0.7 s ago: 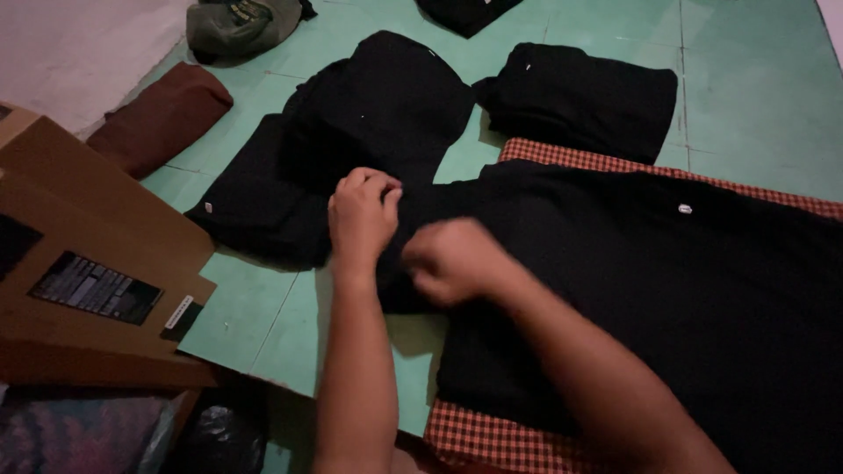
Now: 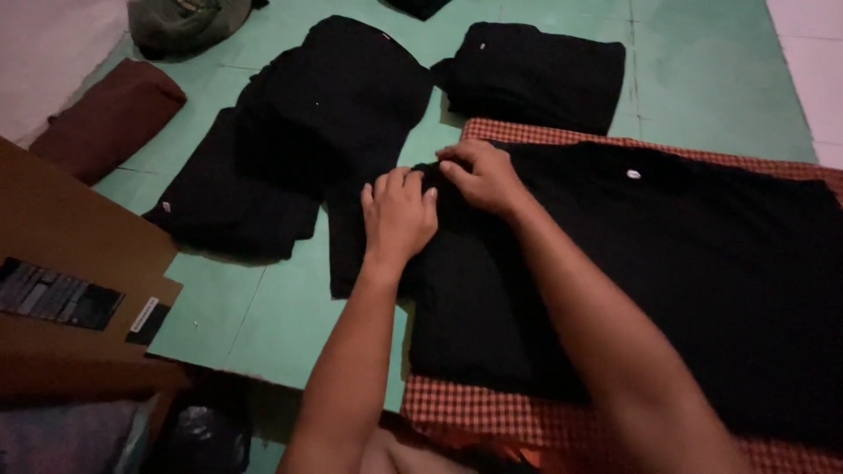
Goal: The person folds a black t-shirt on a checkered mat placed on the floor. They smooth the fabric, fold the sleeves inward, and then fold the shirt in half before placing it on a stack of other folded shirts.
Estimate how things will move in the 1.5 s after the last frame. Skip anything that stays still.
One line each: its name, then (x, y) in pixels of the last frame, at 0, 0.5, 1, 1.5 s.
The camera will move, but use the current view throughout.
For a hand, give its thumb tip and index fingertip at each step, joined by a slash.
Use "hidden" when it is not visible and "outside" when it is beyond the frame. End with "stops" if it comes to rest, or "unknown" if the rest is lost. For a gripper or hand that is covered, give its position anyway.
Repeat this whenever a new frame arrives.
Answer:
left hand: (437, 191)/(422, 175) (499, 373)/(472, 297) (611, 367)/(598, 288) (699, 355)/(679, 288)
right hand: (442, 167)/(439, 158) (632, 329)/(657, 259) (752, 405)/(805, 334) (752, 342)/(771, 287)

